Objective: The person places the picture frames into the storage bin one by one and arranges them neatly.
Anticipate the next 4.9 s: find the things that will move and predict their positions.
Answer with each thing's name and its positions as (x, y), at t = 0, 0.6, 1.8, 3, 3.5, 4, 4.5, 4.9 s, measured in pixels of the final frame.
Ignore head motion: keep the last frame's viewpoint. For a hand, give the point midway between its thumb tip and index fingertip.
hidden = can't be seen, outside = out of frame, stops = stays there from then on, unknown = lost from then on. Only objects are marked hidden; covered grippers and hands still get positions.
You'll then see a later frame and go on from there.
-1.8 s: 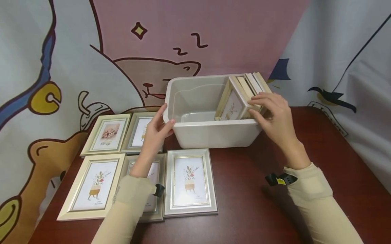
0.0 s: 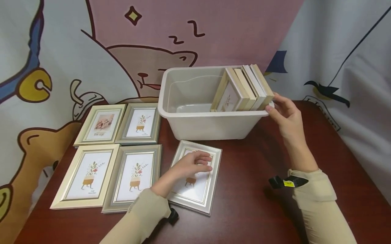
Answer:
white-silver picture frame: (192, 176) (201, 177) (205, 158) (210, 97) (199, 57) (210, 71) (231, 89) (232, 90)
left hand: (215, 162) (228, 187) (219, 180) (217, 143) (210, 85) (220, 84) (239, 103) (243, 94)

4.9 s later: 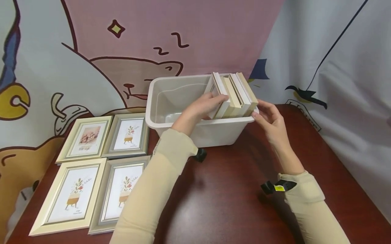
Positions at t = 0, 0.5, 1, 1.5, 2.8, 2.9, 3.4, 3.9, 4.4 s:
left hand: (228, 101) (228, 99) (224, 100) (219, 97) (148, 151) (148, 155) (148, 168) (151, 171) (155, 177)

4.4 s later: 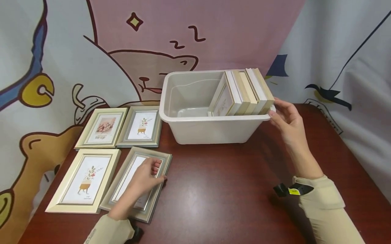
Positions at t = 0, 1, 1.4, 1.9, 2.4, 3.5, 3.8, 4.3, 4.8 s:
large grey picture frame: (139, 182) (134, 181) (139, 171) (124, 137) (123, 76) (220, 92) (223, 94) stops
left hand: (167, 171) (160, 171) (152, 175) (131, 160) (140, 104) (224, 105) (232, 100) (233, 100) (226, 94)

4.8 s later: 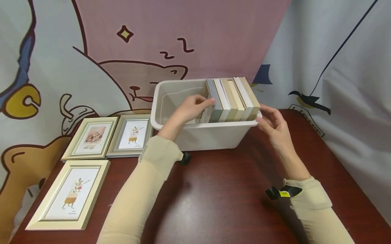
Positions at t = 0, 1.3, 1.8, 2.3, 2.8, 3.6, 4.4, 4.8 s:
large cream picture frame: (71, 194) (71, 194) (71, 194) (72, 191) (73, 193) (81, 150) (117, 77) (168, 71)
left hand: (215, 102) (107, 143) (100, 164) (104, 174) (104, 176) (88, 149) (134, 97) (177, 91)

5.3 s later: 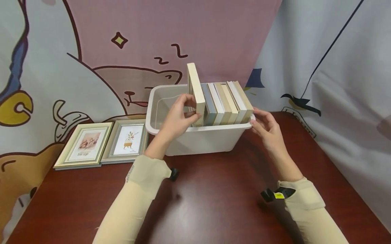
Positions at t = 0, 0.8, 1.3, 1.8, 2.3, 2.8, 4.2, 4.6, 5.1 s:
large cream picture frame: (195, 96) (199, 104) (197, 106) stops
small grey picture frame: (128, 141) (128, 141) (128, 141) (128, 141) (128, 141) (127, 140) (124, 129) (118, 107) (148, 71)
left hand: (202, 109) (207, 108) (203, 109) (158, 95) (138, 114) (146, 134) (136, 125) (131, 113) (157, 93)

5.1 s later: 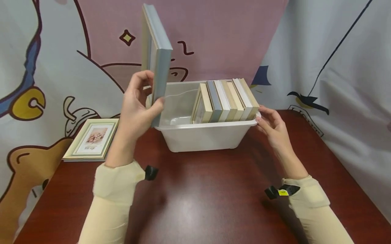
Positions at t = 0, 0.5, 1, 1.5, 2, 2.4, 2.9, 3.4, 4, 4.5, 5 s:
small grey picture frame: (156, 66) (191, 80) (201, 99) (200, 102) (199, 103) stops
left hand: (164, 89) (198, 101) (204, 114) (205, 107) (205, 109) (201, 102) (152, 92) (118, 110) (112, 131) (114, 138) (117, 142)

